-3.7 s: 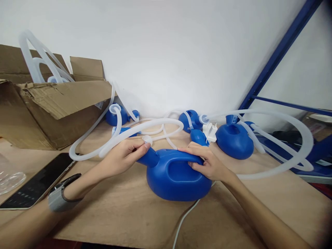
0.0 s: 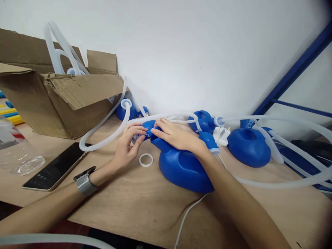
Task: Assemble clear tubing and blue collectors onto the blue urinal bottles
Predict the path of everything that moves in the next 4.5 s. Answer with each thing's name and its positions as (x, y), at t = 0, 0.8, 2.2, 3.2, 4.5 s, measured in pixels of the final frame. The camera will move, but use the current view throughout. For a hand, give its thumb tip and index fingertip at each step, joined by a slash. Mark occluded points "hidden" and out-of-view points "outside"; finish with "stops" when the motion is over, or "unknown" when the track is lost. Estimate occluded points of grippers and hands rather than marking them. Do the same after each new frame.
large blue urinal bottle: (184, 169) (184, 169) (184, 169) (184, 169) (192, 174)
small blue collector with handle: (148, 129) (145, 134) (153, 128) (157, 134) (161, 136)
white plastic ring: hidden (132, 139) (142, 129) (147, 138) (151, 146)
translucent cap with strap: (134, 138) (132, 138) (135, 157) (135, 157) hidden
left hand: (144, 136)/(147, 135) (130, 122)/(132, 129) (148, 137)/(143, 137) (154, 143)/(148, 142) (165, 149)/(164, 143)
right hand: (154, 133)/(151, 133) (155, 135)/(148, 133) (157, 126)/(163, 133) (164, 129)/(157, 126) (175, 168)/(164, 148)

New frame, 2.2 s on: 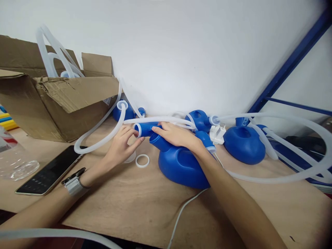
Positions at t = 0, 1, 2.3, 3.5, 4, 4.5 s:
small blue collector with handle: (148, 129) (151, 134) (155, 136) (155, 136) hidden hidden
white plastic ring: (143, 160) (143, 160) (143, 160) (143, 160) (143, 160) (132, 152)
white plastic ring: (137, 130) (144, 138) (147, 146) (155, 146) stops
left hand: (143, 137)/(138, 138) (148, 143)/(142, 142) (158, 149)/(158, 143) (135, 146)/(129, 155) (140, 164)/(144, 152) (139, 155)/(140, 142)
right hand: (151, 127)/(158, 133) (159, 130)/(152, 127) (169, 167)/(159, 148) (175, 141)/(167, 147) unknown

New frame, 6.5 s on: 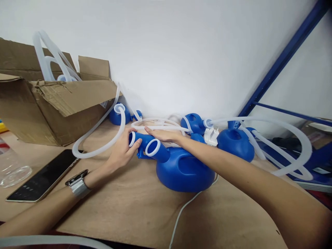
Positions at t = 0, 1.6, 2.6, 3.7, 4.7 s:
small blue collector with handle: (142, 142) (135, 138) (135, 140) (136, 137) (142, 143)
white plastic ring: (132, 138) (117, 134) (119, 135) hidden (127, 139)
left hand: (140, 137)/(137, 131) (124, 129)/(123, 131) (126, 131)/(124, 130) (124, 129)/(124, 132) (138, 136)/(136, 129)
right hand: (144, 130)/(142, 134) (148, 129)/(145, 133) (149, 137)/(151, 140) (143, 138)/(142, 138) (142, 152)/(131, 131)

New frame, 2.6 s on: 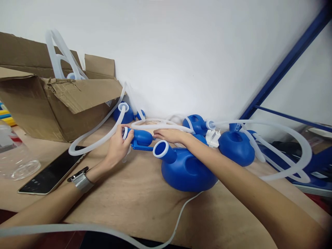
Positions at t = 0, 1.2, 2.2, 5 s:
small blue collector with handle: (140, 138) (141, 136) (147, 141) (152, 142)
white plastic ring: (126, 133) hidden (133, 137) (140, 139)
left hand: (132, 130)/(129, 129) (130, 127)/(129, 131) (143, 135)/(141, 128) unknown
right hand: (153, 136)/(154, 139) (148, 137)/(146, 137) (147, 150)/(137, 130) (160, 152)/(153, 135)

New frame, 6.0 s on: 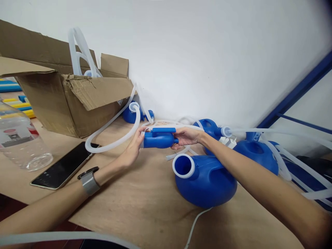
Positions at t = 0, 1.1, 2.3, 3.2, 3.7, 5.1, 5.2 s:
translucent cap with strap: hidden (146, 150) hidden (140, 141) stops

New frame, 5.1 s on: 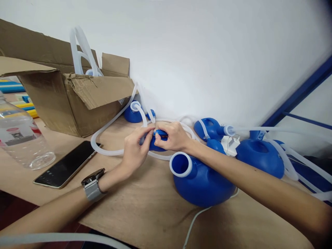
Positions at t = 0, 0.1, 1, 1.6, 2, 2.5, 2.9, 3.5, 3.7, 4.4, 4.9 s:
small blue collector with handle: (158, 141) (158, 141) (158, 141) (155, 137) (152, 133) (158, 138) (159, 141) (156, 136) (159, 139) (157, 142) (160, 141)
translucent cap with strap: (143, 140) (143, 140) (147, 140) (143, 137) (138, 134) (146, 141) (147, 140) (136, 136) (139, 139) (138, 145) (142, 146)
long clear tube: (162, 157) (162, 157) (162, 157) (162, 157) (160, 148) (174, 126) (174, 127) (181, 131) (184, 132) (183, 136) (187, 132)
left hand: (151, 132)/(156, 129) (152, 132)/(157, 129) (155, 139)/(152, 128) (152, 134)/(147, 125) (147, 129)/(142, 123) (155, 141)/(151, 127) (155, 141)/(151, 128) (147, 132)/(144, 124) (151, 138)/(146, 127) (151, 147)/(146, 135) (160, 149)/(149, 130)
right hand: (156, 136)/(158, 137) (157, 136)/(159, 137) (183, 147)/(176, 140) (181, 158)/(182, 159) (179, 141)/(175, 146) (173, 145)/(169, 138) (174, 155)/(170, 148) (178, 143)/(178, 144) (175, 149)/(177, 149) (178, 144)/(185, 149) (175, 144)/(179, 142)

